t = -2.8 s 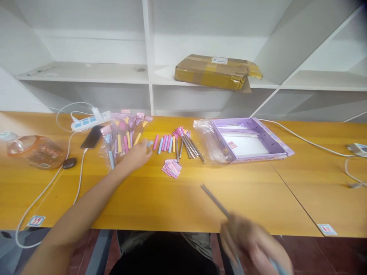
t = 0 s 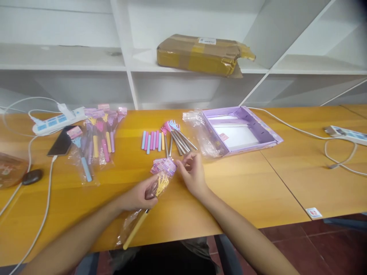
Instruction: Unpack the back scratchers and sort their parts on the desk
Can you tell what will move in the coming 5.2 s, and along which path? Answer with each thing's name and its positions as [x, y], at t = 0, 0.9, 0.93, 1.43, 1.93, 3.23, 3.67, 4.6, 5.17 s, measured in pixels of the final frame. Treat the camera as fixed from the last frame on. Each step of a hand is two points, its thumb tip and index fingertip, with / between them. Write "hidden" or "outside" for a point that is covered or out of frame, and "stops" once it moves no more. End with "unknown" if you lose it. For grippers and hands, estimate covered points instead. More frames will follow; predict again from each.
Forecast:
yellow-claw metal back scratcher: [155, 196] [151, 210] [151, 211] [154, 199] [181, 188] [169, 190] [184, 231] [185, 156] [186, 133]
yellow handle grip: [135, 231] [123, 238] [123, 238] [145, 235] [160, 200] [156, 196] [140, 177] [117, 147] [139, 141]
clear plastic wrapper: [142, 212] [143, 217] [143, 217] [148, 208] [250, 152] [203, 132] stops
right hand: [178, 161]/[185, 161] [175, 161]/[175, 161] [176, 162]/[174, 161] [168, 167]/[176, 185] [292, 137]/[245, 146] [167, 199]/[165, 189] [158, 211]/[170, 233] unknown

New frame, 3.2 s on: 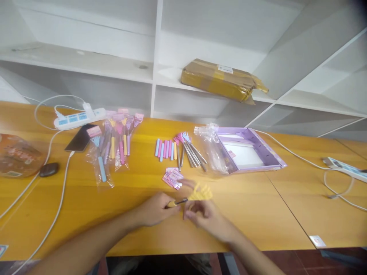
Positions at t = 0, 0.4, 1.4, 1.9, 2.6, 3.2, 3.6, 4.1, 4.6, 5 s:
yellow-claw metal back scratcher: [188, 199] [203, 241] [200, 168] [199, 145] [194, 147] stops
yellow handle grip: [171, 204] [156, 182] [132, 149] [152, 147] stops
pink-claw metal back scratcher: [120, 134] [120, 134] [120, 134] [120, 134] [120, 134] [121, 134] [165, 197] [165, 199] [164, 202] [165, 202]
pink handle grip: [122, 154] [122, 154] [122, 154] [122, 154] [119, 155] [116, 156] [143, 222] [140, 221] stops
clear plastic wrapper: [120, 144] [120, 144] [120, 144] [120, 144] [119, 145] [118, 147] [156, 211] [153, 213] stops
pink paper label: hidden hidden hidden hidden hidden hidden [180, 171] [179, 176] [182, 178] [183, 178]
left hand: [182, 209]/[167, 216] [177, 208]/[168, 216] [133, 153]/[132, 153] [149, 156]/[147, 151] [130, 138]/[121, 129] [123, 134]/[116, 121] [174, 197]/[172, 162] [173, 204]/[175, 170] [176, 206]/[181, 177] [175, 208]/[184, 182]
right hand: [185, 208]/[182, 198] [182, 218]/[191, 242] unknown

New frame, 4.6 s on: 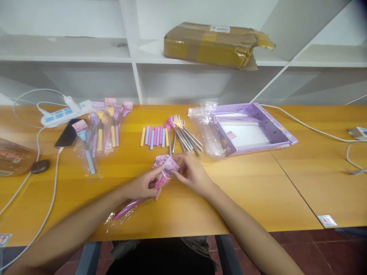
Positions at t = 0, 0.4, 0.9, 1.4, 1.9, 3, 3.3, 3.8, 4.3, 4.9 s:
pink-claw metal back scratcher: [152, 190] [153, 191] [152, 191] [152, 190] [152, 191] [150, 187] [170, 179] [169, 177] [170, 176] [179, 202]
pink handle grip: [126, 210] [125, 209] [125, 209] [125, 209] [124, 209] [125, 206] [152, 194] [155, 186] [155, 185] [161, 198]
clear plastic wrapper: [138, 202] [139, 202] [140, 200] [139, 201] [141, 199] [127, 211] hidden [269, 92] [210, 126] [218, 127]
left hand: [162, 193]/[170, 165] [161, 196]/[172, 170] [162, 196]/[172, 175] [162, 197]/[171, 173] [160, 197]/[169, 171] [162, 188]/[167, 182] [159, 198]/[167, 192] [165, 197]/[166, 197] [164, 193]/[166, 197] [167, 203]/[164, 201]
right hand: [173, 170]/[173, 160] [174, 171]/[173, 161] [181, 165]/[176, 160] [183, 166]/[181, 163] [187, 163]/[181, 165] [167, 176]/[166, 177] [204, 151]/[188, 160] [248, 92]/[244, 105] [205, 116]/[208, 111] [165, 205]/[179, 203]

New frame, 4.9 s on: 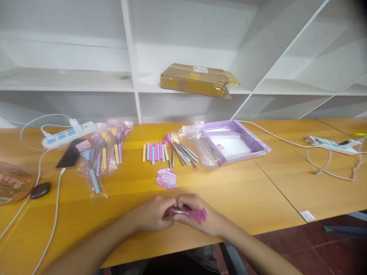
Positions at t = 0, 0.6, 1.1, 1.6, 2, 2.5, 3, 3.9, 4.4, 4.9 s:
pink-claw metal back scratcher: [186, 213] [184, 217] [185, 247] [189, 193] [191, 156] [181, 154] stops
pink handle grip: [169, 212] [168, 208] [146, 181] [127, 156] [139, 161] [140, 167] [141, 167] [140, 163] stops
left hand: [175, 216]/[172, 214] [170, 208]/[166, 209] [178, 215]/[164, 221] [134, 160]/[132, 161] [140, 167]/[136, 153] [142, 174]/[144, 158] [142, 172]/[144, 158] [137, 167]/[135, 157] [128, 158]/[116, 148] [124, 156]/[115, 150]
right hand: [176, 215]/[188, 212] [175, 210]/[174, 214] unknown

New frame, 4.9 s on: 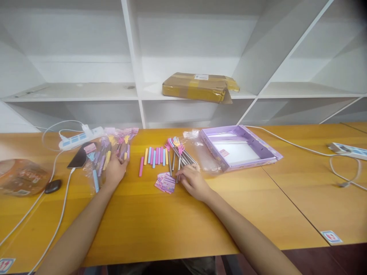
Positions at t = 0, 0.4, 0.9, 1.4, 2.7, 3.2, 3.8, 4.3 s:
yellow-claw metal back scratcher: [120, 145] [124, 145] [181, 176] [162, 186] [153, 197] [153, 196] [149, 191] [148, 203]
yellow handle grip: hidden hidden hidden [139, 208] [126, 217] [127, 216] [124, 214] [118, 226]
clear plastic wrapper: [120, 150] [123, 150] [175, 182] [156, 192] [144, 206] [144, 206] [145, 199] [150, 203]
pink paper label: hidden hidden hidden [182, 168] [175, 176] [180, 174] [171, 181] hidden
left hand: [127, 158]/[120, 152] [124, 159]/[124, 153] [163, 201]/[172, 192] [164, 197]/[169, 179] [162, 197]/[170, 183] [160, 197]/[169, 184] [156, 187]/[158, 196] [160, 195]/[158, 203]
right hand: [182, 175]/[176, 178] [182, 176]/[176, 177] [178, 175]/[173, 175] [172, 179]/[171, 181] [179, 173]/[180, 177] [187, 169]/[185, 174] [174, 176]/[173, 174] [162, 203]/[160, 184]

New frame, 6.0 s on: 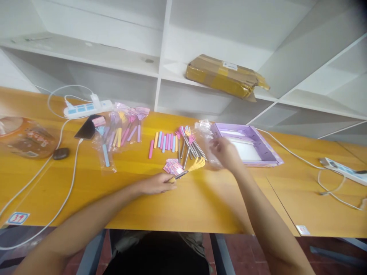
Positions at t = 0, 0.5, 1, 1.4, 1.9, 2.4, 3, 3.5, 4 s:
yellow-claw metal back scratcher: [188, 170] [197, 211] [200, 234] [203, 237] [202, 244] [199, 242] [221, 151] [193, 142] [193, 144]
yellow handle grip: [171, 180] [174, 194] [176, 201] [180, 203] [176, 202] [174, 201] [141, 140] [148, 146] [148, 146]
left hand: [179, 187]/[168, 186] [175, 193]/[170, 194] [179, 187]/[172, 194] [184, 183]/[174, 191] [181, 189]/[170, 196] [170, 173]/[161, 179] [141, 143]/[137, 133] [137, 142]/[139, 139] [134, 139]/[130, 131]
right hand: [208, 148]/[210, 145] [181, 192]/[181, 203] [192, 220]/[190, 229] [202, 248]/[198, 245] [189, 238]/[189, 236] outside/[193, 258] [203, 150]/[206, 156] [193, 152]/[195, 149] [198, 152]/[197, 150]

